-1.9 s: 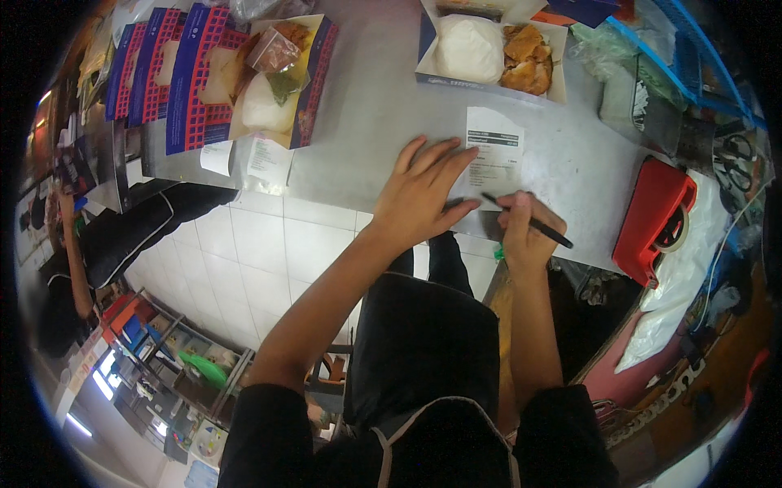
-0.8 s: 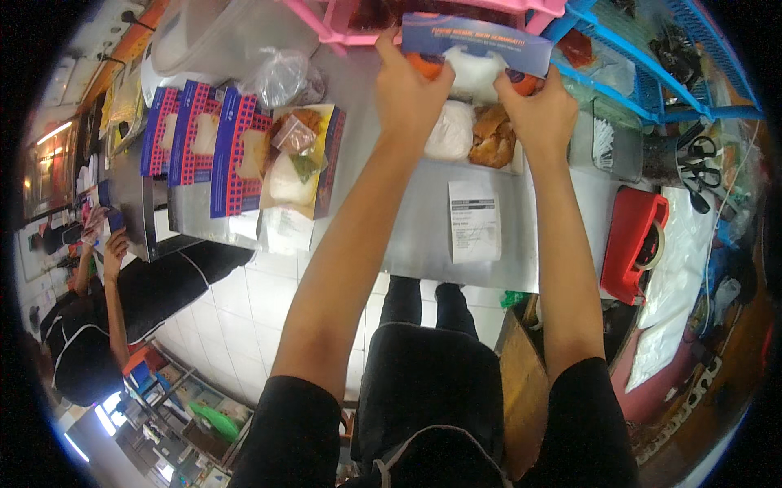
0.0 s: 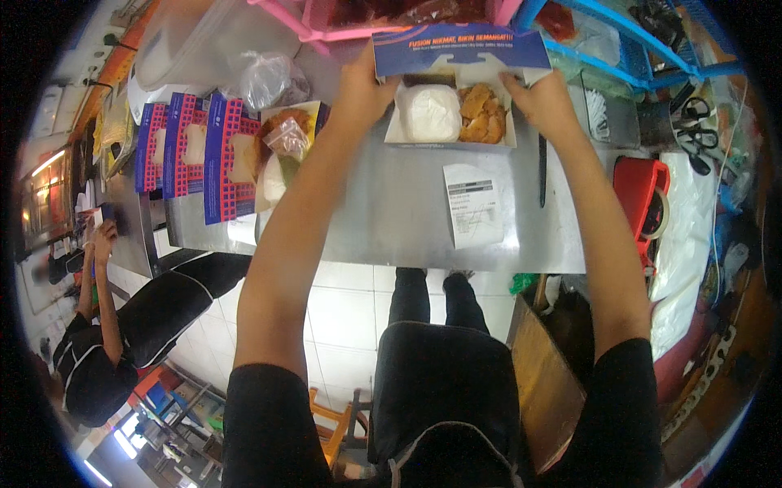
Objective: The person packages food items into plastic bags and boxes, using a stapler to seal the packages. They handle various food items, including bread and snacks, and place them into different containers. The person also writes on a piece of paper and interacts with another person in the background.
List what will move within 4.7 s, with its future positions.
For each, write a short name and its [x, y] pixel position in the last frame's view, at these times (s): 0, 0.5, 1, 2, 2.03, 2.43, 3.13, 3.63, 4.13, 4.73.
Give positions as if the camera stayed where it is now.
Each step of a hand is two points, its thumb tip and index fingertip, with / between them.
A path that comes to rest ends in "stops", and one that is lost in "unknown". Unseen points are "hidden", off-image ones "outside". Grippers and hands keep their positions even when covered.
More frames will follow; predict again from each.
blue and orange Mang Katsu meal box: [455, 95] [455, 105] [442, 109] [533, 274] [535, 273] [512, 292] [499, 194] [568, 224] [565, 218] [565, 218]
clear plastic carrier bag: hidden hidden hidden hidden hidden hidden [657, 304] [680, 328] [673, 360] [599, 268]
left hand: [401, 74]/[394, 40] [374, 118]/[403, 79] [420, 149]/[370, 96] [501, 330]/[503, 297] [507, 331]/[508, 298] [443, 337]/[471, 311] [491, 212]/[472, 175] [581, 265]/[578, 215] [663, 362]/[673, 341] [588, 209]/[587, 185]
right hand: [508, 83]/[509, 57] [519, 120]/[517, 84] [482, 115]/[514, 93] [616, 292]/[603, 297] [605, 318]/[592, 321] [506, 373]/[525, 358] [643, 324]/[643, 321] [702, 345]/[693, 351] [677, 373]/[687, 356] [634, 275]/[612, 268]

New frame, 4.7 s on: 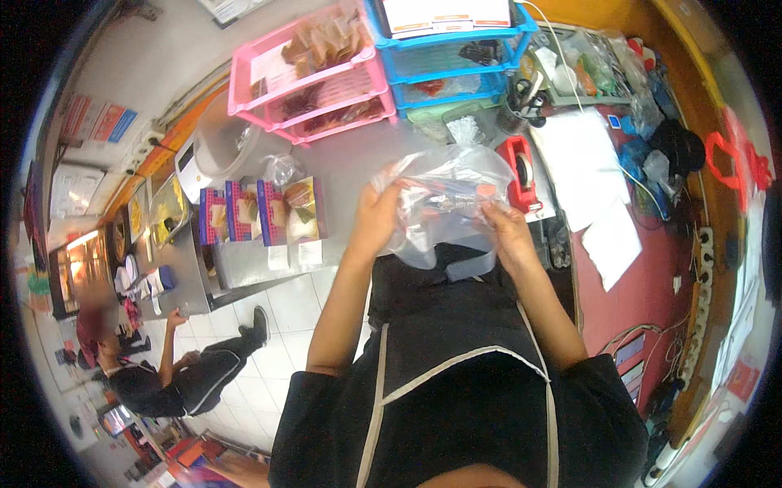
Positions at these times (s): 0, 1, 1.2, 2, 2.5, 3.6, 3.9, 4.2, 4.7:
blue and orange Mang Katsu meal box: [455, 195] [455, 195] [455, 195] [460, 202] [405, 210] [413, 206] [422, 204] [418, 193] [425, 216]
clear plastic carrier bag: [445, 205] [425, 246] [413, 239] [397, 229] [365, 168] [423, 223] [426, 220] [419, 209] [432, 225]
left hand: [401, 180]/[411, 173] [406, 245]/[392, 232] [374, 254]/[367, 237] [365, 240]/[357, 205] [388, 271]/[401, 211] [339, 233]/[352, 230] [365, 225]/[371, 220] [421, 270]/[426, 265] [418, 266]/[427, 267]
right hand: [484, 204]/[475, 208] [439, 235]/[447, 240] [453, 211]/[452, 206] [465, 208]/[462, 161] [416, 190]/[394, 197] [448, 190]/[410, 191] [436, 195]/[421, 178] [421, 194]/[447, 163] [432, 197]/[453, 201]

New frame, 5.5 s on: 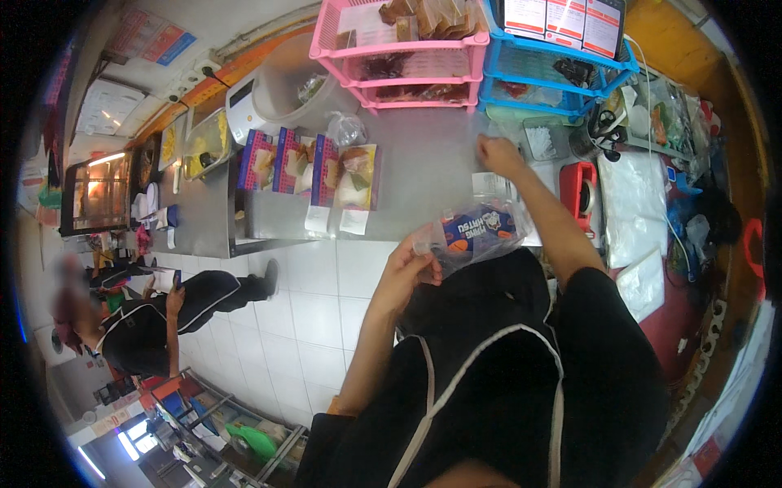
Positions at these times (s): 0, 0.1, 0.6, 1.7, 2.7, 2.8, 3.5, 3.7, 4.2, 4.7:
white printed order receipt: [491, 185] [491, 185] [493, 241] [490, 220] [491, 208] [487, 208] [481, 213] [490, 209] [477, 208] [477, 208]
blue and orange Mang Katsu meal box: [478, 231] [480, 228] [452, 220] [492, 222] [481, 215] [480, 216] [476, 220] [481, 217] [471, 213] [471, 213]
clear plastic carrier bag: [472, 234] [476, 232] [458, 235] [493, 216] [486, 213] [484, 212] [482, 208] [489, 210] [485, 207] [491, 206]
left hand: [432, 254]/[434, 228] [438, 254]/[435, 221] [441, 252]/[438, 213] [487, 223]/[481, 201] [480, 204]/[489, 204] [468, 192]/[481, 191] [476, 190]/[484, 195] [469, 195]/[477, 194] [453, 203]/[460, 193] [466, 201]/[469, 195]
right hand: [486, 159]/[480, 147] [490, 170]/[484, 153] [478, 223]/[464, 210] [499, 212]/[496, 178] [492, 172]/[489, 164] [478, 171]/[469, 180] [478, 179]/[471, 180] [549, 162]/[546, 159] [619, 106]/[621, 105] [622, 114]/[624, 117]

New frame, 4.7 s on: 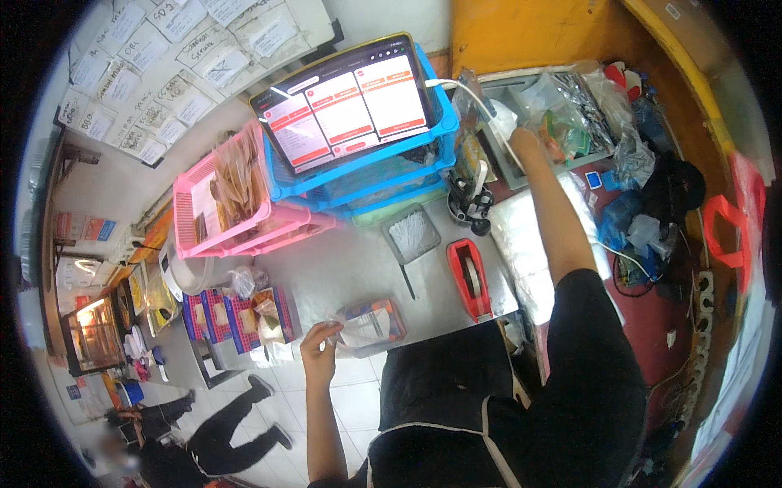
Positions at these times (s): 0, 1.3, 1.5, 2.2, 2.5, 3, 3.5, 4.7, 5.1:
white printed order receipt: [367, 327] [367, 327] [367, 327] [367, 327] [367, 327] [350, 334] hidden hidden hidden
blue and orange Mang Katsu meal box: [370, 328] [370, 328] [370, 328] [370, 328] [370, 328] [356, 330] stops
clear plastic carrier bag: [364, 329] [359, 333] [355, 337] [336, 337] [340, 335] [332, 343] [335, 335] [327, 345] [335, 340]
left hand: [337, 336]/[340, 328] [336, 338]/[331, 317] [321, 335]/[313, 325] [301, 361]/[309, 363] [296, 372]/[305, 372] [303, 362]/[305, 356] [337, 332]/[329, 323] [338, 327]/[349, 324] [333, 317]/[347, 317]
right hand: [506, 139]/[512, 139] [523, 90]/[524, 88] [565, 107]/[564, 95] [347, 346]/[348, 340] [348, 342]/[343, 329] [377, 309]/[371, 298] [323, 338]/[324, 323] [311, 338]/[302, 326] [335, 342]/[337, 332]

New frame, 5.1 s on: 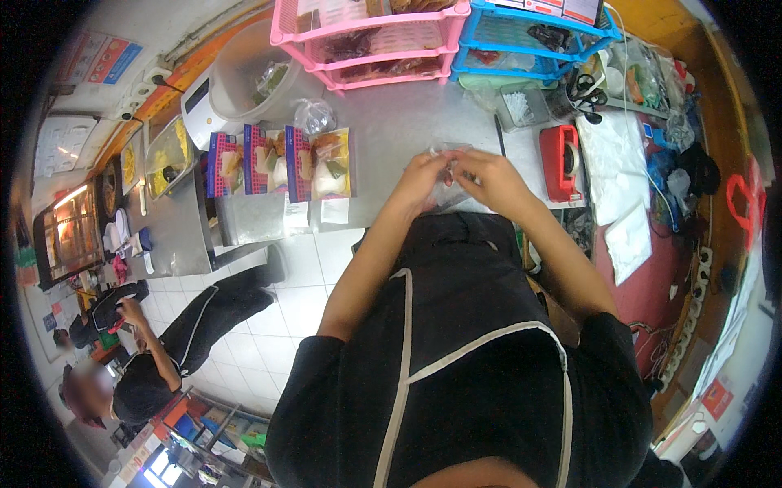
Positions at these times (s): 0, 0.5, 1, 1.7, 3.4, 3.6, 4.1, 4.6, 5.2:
white printed order receipt: hidden [460, 183] [442, 174] [454, 164] [435, 160] [434, 168] [433, 168] [447, 150] [443, 151]
blue and orange Mang Katsu meal box: [451, 189] [451, 185] [441, 177] [435, 171] [428, 166] [430, 165] [428, 170] [434, 164] [433, 166]
clear plastic carrier bag: [448, 181] [454, 180] [444, 175] [434, 163] [430, 165] [432, 166] [434, 168] [429, 161] [429, 163]
left hand: [449, 155]/[463, 159] [444, 172]/[459, 173] [412, 212]/[414, 196] [435, 183]/[418, 144] [411, 176]/[424, 164] [416, 163]/[433, 153] [424, 168]/[426, 152] [420, 157]/[422, 154] [425, 162]/[427, 156]
right hand: [460, 177]/[461, 167] [446, 142]/[437, 159] [472, 151]/[474, 149] [416, 180]/[439, 143] [493, 115]/[488, 114] [429, 152]/[426, 149] [433, 161]/[433, 157] [428, 177]/[431, 163] [432, 163]/[431, 162]

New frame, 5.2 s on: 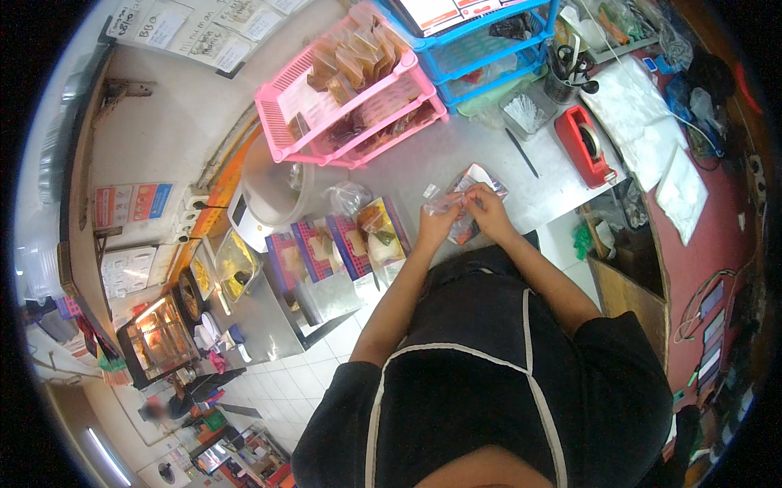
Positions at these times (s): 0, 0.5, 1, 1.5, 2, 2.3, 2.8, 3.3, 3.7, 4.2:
white printed order receipt: [473, 184] [473, 185] [471, 191] [473, 186] [477, 190] [495, 246] [669, 340] hidden hidden hidden
blue and orange Mang Katsu meal box: [472, 201] [471, 201] [472, 202] [471, 200] [475, 195] [489, 258] [661, 344] hidden hidden hidden
clear plastic carrier bag: [464, 203] [465, 202] [464, 203] [465, 201] [471, 196] [489, 258] [661, 345] hidden hidden hidden
left hand: [460, 203]/[461, 196] [462, 206]/[463, 200] [464, 211]/[465, 208] [461, 202]/[459, 202] [459, 203]/[458, 208] [508, 271]/[501, 272] [657, 348]/[671, 316] unknown
right hand: [466, 202]/[466, 201] [465, 200]/[466, 201] [473, 210]/[474, 207] [472, 220]/[475, 215] [467, 242]/[472, 234] [504, 287]/[515, 280] [656, 353]/[653, 350] unknown

